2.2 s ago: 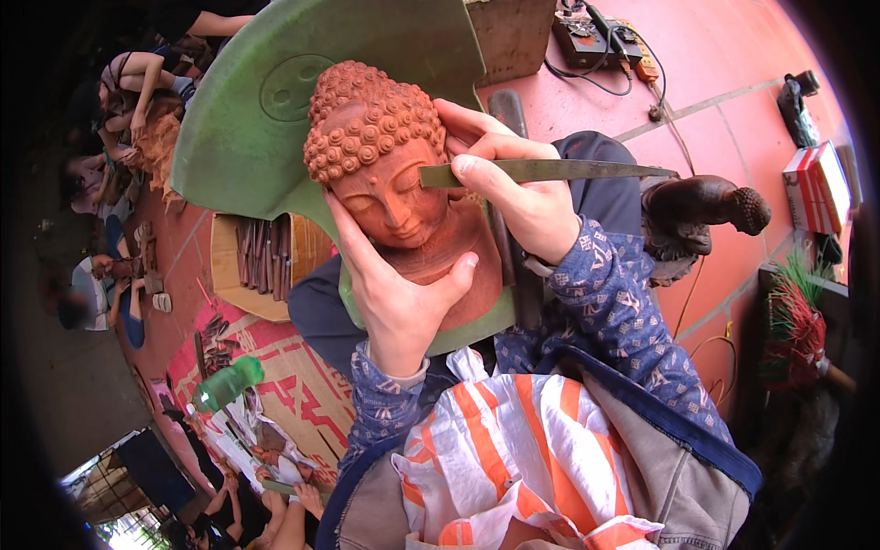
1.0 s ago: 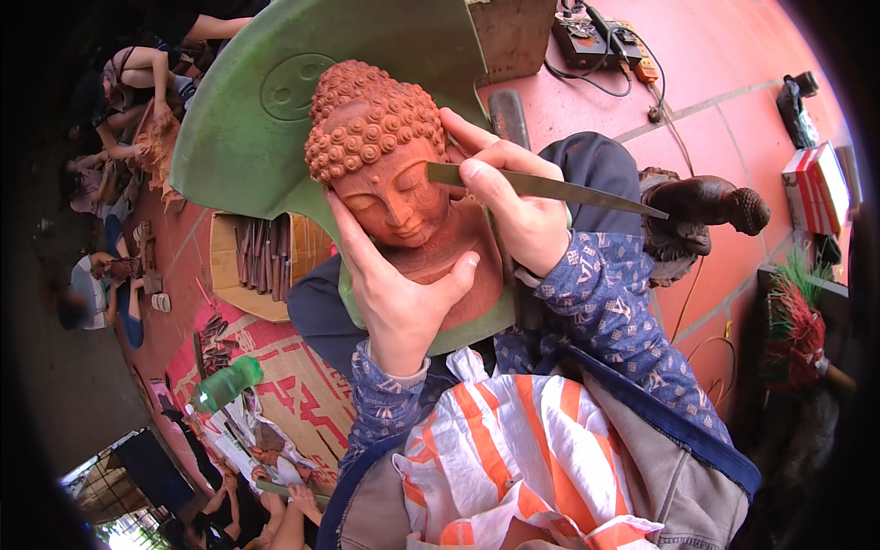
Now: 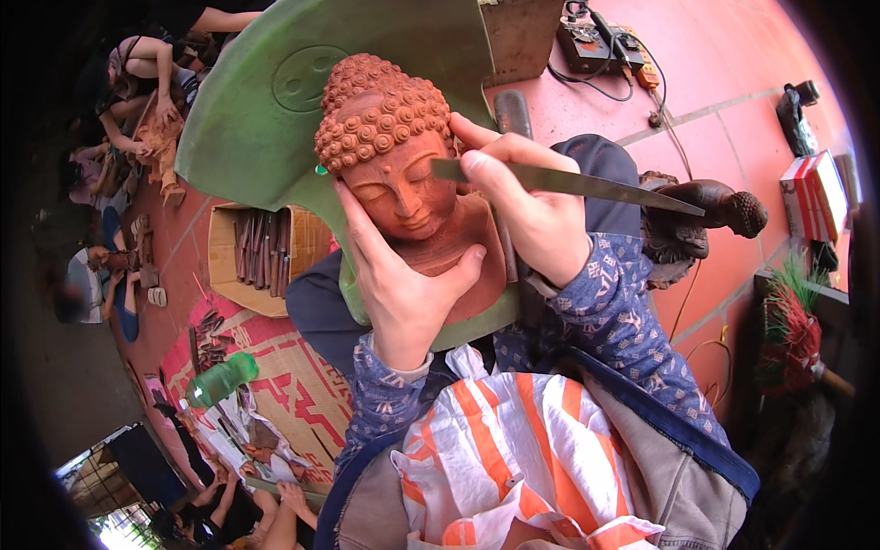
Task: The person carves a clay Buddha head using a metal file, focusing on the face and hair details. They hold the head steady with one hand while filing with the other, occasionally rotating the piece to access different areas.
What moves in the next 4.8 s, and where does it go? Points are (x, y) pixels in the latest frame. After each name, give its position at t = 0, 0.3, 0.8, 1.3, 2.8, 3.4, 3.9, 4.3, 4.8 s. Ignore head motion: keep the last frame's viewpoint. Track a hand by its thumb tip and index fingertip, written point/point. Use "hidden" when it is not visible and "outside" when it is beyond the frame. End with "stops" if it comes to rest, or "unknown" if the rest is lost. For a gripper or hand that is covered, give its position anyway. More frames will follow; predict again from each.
flat tapered metal file: (564, 183) (571, 170) (563, 182) (562, 183) (572, 138) (567, 107) (568, 96) (564, 93) (568, 113)
right hand: (465, 163)/(457, 168) (474, 152)/(463, 168) (474, 157)/(460, 163) (474, 160)/(461, 164) (478, 148)/(465, 143) (444, 152)/(452, 140) (452, 139)/(461, 138) (455, 145)/(462, 132) (461, 147)/(461, 133)

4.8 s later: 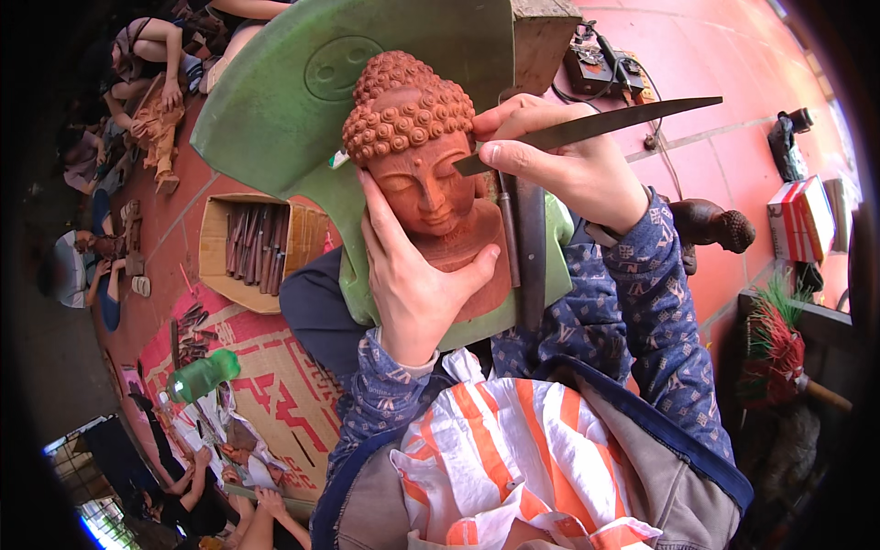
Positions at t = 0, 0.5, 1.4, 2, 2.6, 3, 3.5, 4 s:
reddish-brown Buddha head sculpture: hidden (427, 183) (436, 180) (397, 158) (393, 162) (381, 165) (382, 164) hidden
flat tapered metal file: (586, 128) (585, 173) (585, 276) (567, 245) (605, 203) (537, 209) (541, 187) (546, 176)
right hand: (486, 150)/(483, 138) (522, 169)/(510, 177) (541, 273)/(538, 286) (528, 231)/(520, 241) (525, 177)/(511, 177) (431, 182)/(434, 171) (423, 177)/(426, 163) (437, 167)/(433, 153)

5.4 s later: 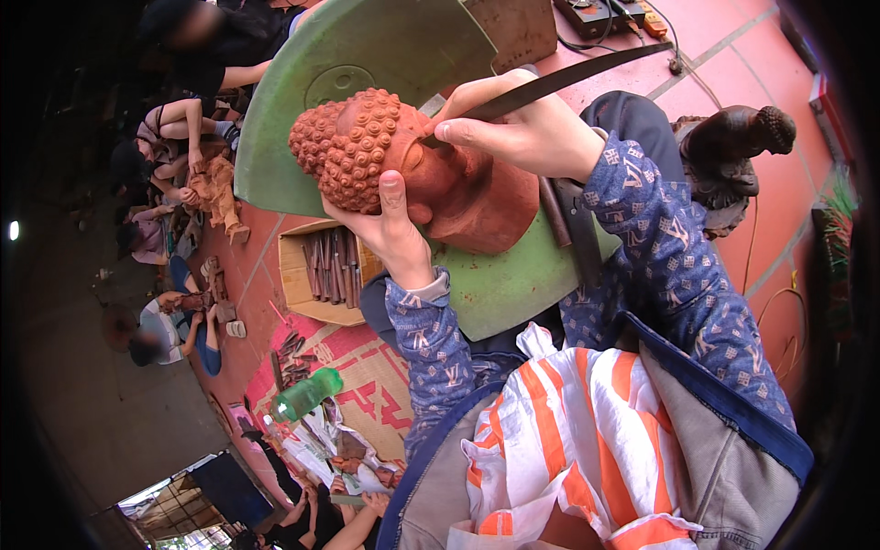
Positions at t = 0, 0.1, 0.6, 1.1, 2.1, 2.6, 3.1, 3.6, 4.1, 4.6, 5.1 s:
flat tapered metal file: (543, 87) (535, 106) (537, 113) (525, 119) (522, 67) (513, 85) (464, 53) (480, 67) (458, 50) (477, 61) (462, 60)
right hand: (444, 144)/(440, 137) (444, 148)/(439, 141) (449, 151)/(441, 146) (442, 156)/(433, 147) (427, 149)/(434, 140) (421, 170)/(427, 156) (419, 140)/(424, 130) (420, 159)/(420, 145) (415, 144)/(417, 127) (421, 155)/(421, 142) (419, 149)/(419, 132)

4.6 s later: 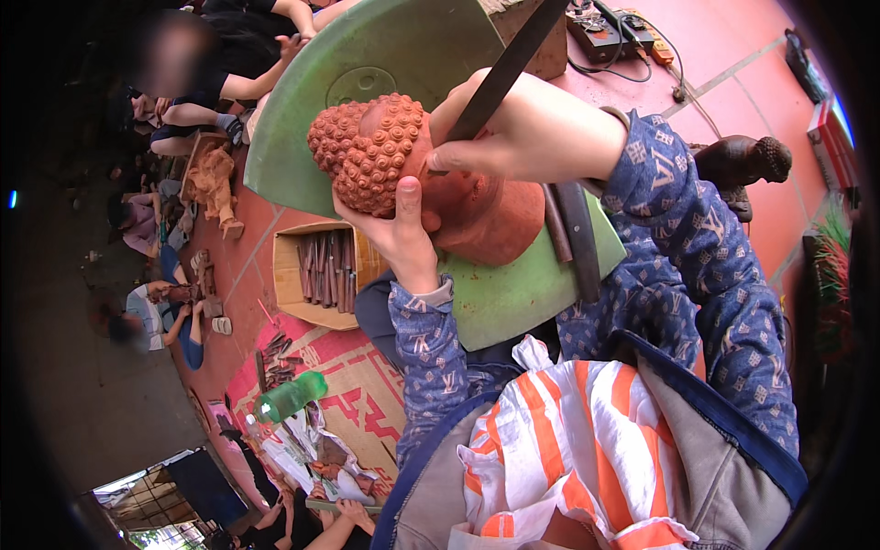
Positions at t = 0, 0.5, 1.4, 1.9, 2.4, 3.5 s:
flat tapered metal file: (505, 73) (490, 70) (509, 71) (525, 79) (536, 101) (537, 142)
right hand: (441, 159)/(442, 146) (440, 152)/(439, 136) (442, 151)/(448, 142) (452, 148)/(451, 142) (458, 144)/(454, 146) (460, 172)/(453, 169)

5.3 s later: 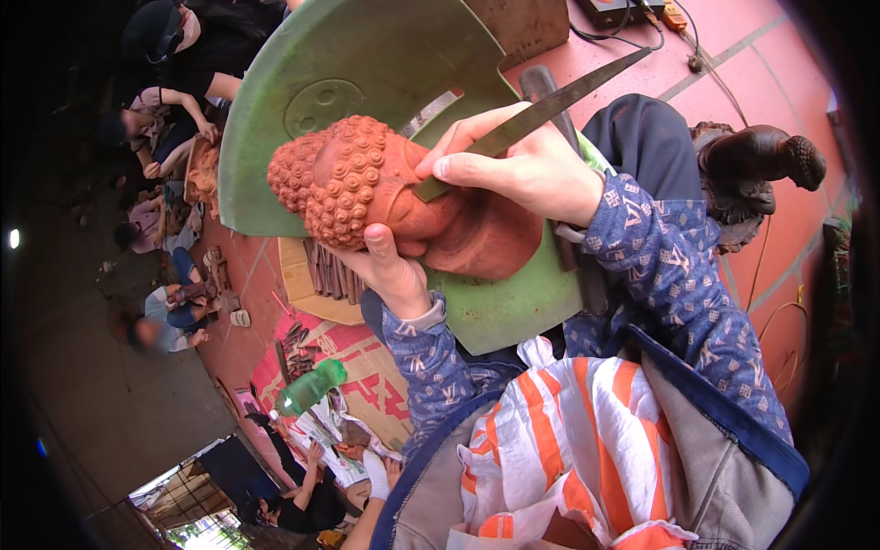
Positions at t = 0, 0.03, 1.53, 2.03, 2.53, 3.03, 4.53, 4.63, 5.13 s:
flat tapered metal file: (531, 120) (531, 120) (532, 120) (528, 136) (537, 140) (537, 144) (482, 74) (492, 77) (519, 95)
right hand: (438, 170)/(436, 170) (437, 171)/(436, 170) (439, 170)/(437, 174) (438, 181)/(430, 182) (444, 177)/(438, 183) (444, 184)/(437, 186) (421, 169)/(430, 153) (426, 169)/(439, 156) (429, 171)/(431, 168)

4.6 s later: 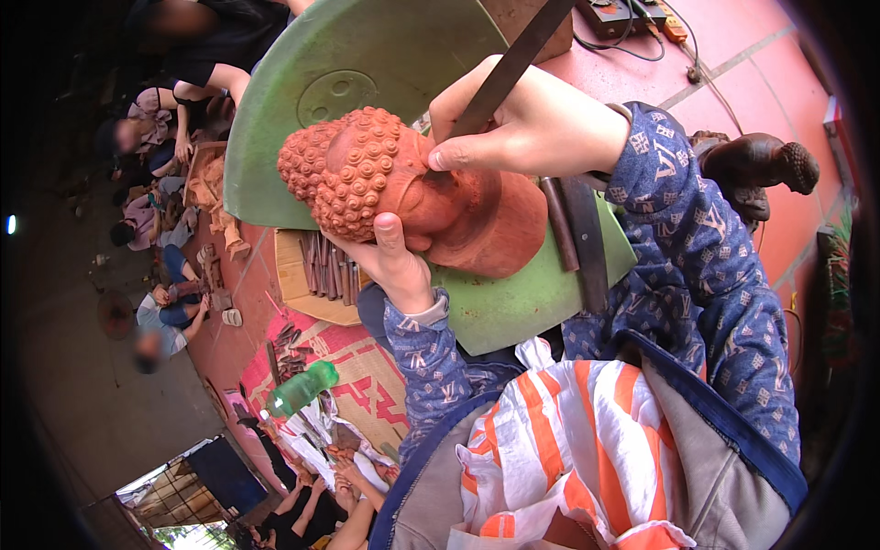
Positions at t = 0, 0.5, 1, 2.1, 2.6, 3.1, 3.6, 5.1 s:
flat tapered metal file: (505, 76) (529, 95) (539, 102) (475, 74) (528, 83) (535, 71) (554, 137) (543, 266)
right hand: (436, 161)/(448, 150) (440, 163)/(440, 162) (444, 159)/(448, 162) (428, 169)/(430, 145) (425, 191)/(425, 168) (439, 169)/(445, 154) (424, 206)/(435, 185) (447, 225)/(456, 217)

